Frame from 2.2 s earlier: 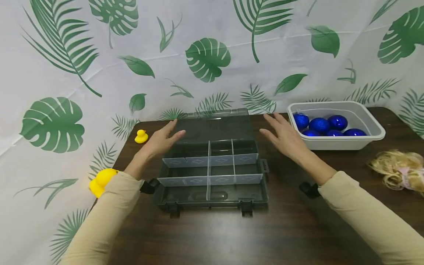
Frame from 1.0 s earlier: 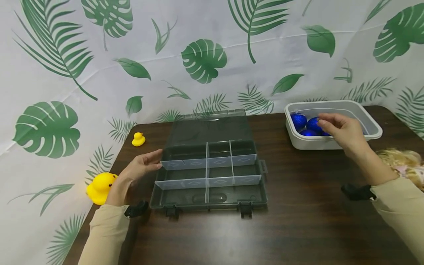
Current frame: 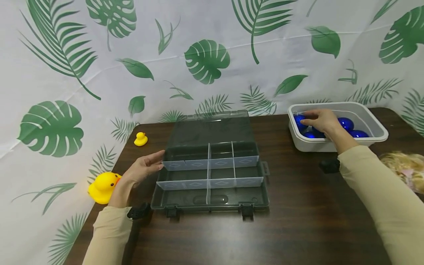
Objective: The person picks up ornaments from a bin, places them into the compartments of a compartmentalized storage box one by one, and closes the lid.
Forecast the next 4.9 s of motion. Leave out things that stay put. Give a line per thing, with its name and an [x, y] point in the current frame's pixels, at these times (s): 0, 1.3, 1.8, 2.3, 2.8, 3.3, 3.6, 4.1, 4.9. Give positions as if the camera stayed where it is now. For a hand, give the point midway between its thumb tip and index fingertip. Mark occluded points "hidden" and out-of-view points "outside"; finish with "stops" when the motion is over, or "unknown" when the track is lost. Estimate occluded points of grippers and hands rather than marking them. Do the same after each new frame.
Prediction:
blue ball ornament: [300, 122] [301, 115] [284, 107] [221, 134] [203, 143] [199, 147] [197, 150] [199, 155] [192, 156]
right hand: [304, 117] [303, 112] [288, 103] [226, 130] [206, 139] [200, 144] [198, 147] [201, 147] [300, 119]

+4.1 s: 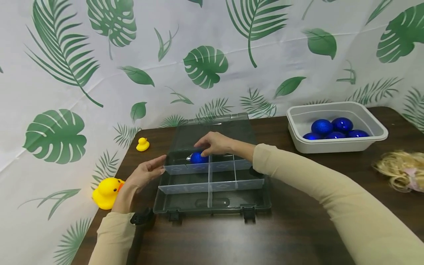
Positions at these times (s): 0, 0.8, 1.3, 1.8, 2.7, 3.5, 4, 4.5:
blue ball ornament: [312, 137] [312, 137] [312, 137] [308, 135] [305, 128] [281, 111] [229, 137] [221, 145]
right hand: [201, 151] [299, 120] [310, 131] [308, 136] [307, 124] [286, 108] [236, 130] [224, 140]

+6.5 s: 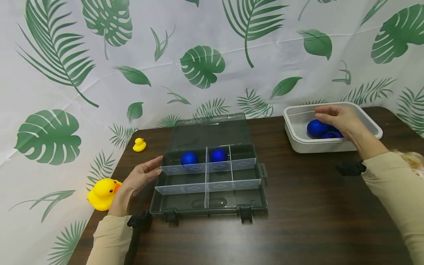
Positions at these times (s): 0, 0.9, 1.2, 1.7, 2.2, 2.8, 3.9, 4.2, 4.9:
blue ball ornament: [317, 129] [310, 130] [310, 125] [301, 111] [256, 123] [243, 136] [242, 152] stops
right hand: [314, 113] [312, 123] [313, 118] [305, 105] [263, 116] [247, 130] [242, 147] [241, 148] [314, 118]

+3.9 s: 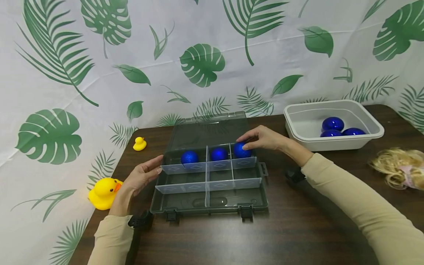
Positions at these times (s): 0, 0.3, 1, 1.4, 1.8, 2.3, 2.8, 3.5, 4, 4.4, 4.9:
shiny blue ball ornament: [331, 134] [331, 134] [331, 134] [331, 134] [324, 134] [318, 131] [306, 111] [233, 119] [194, 148] [195, 165] [194, 171]
right hand: [242, 146] [242, 146] [315, 116] [330, 125] [324, 132] [319, 125] [313, 105] [241, 112] [201, 141] [198, 159] [194, 166]

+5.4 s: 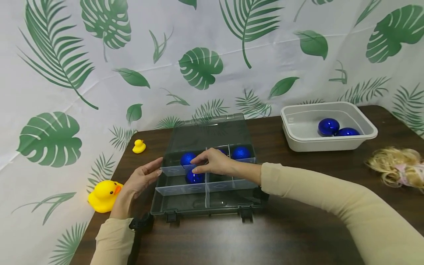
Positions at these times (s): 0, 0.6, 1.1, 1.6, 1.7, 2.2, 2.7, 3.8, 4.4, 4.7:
shiny blue ball ornament: [329, 127] [329, 127] [329, 127] [329, 127] [329, 127] [328, 128] [326, 128] [283, 104] [219, 137] [218, 156]
right hand: [194, 167] [225, 129] [312, 104] [331, 109] [332, 111] [329, 119] [327, 119] [291, 100] [226, 130] [221, 149]

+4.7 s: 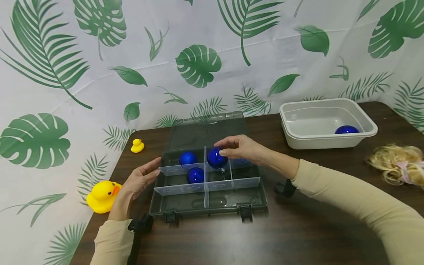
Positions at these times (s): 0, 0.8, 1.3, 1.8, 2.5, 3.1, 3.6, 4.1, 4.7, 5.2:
shiny blue ball ornament: [217, 157] [218, 171] [219, 174] stops
shiny blue ball ornament: [346, 130] [346, 130] [346, 130] [346, 130] [346, 130] [346, 130] [340, 133] [337, 133] [332, 132] [323, 118]
right hand: [220, 150] [218, 169] [218, 169] [262, 129] [338, 116] [340, 124] [338, 130] [335, 130] [330, 129] [327, 110]

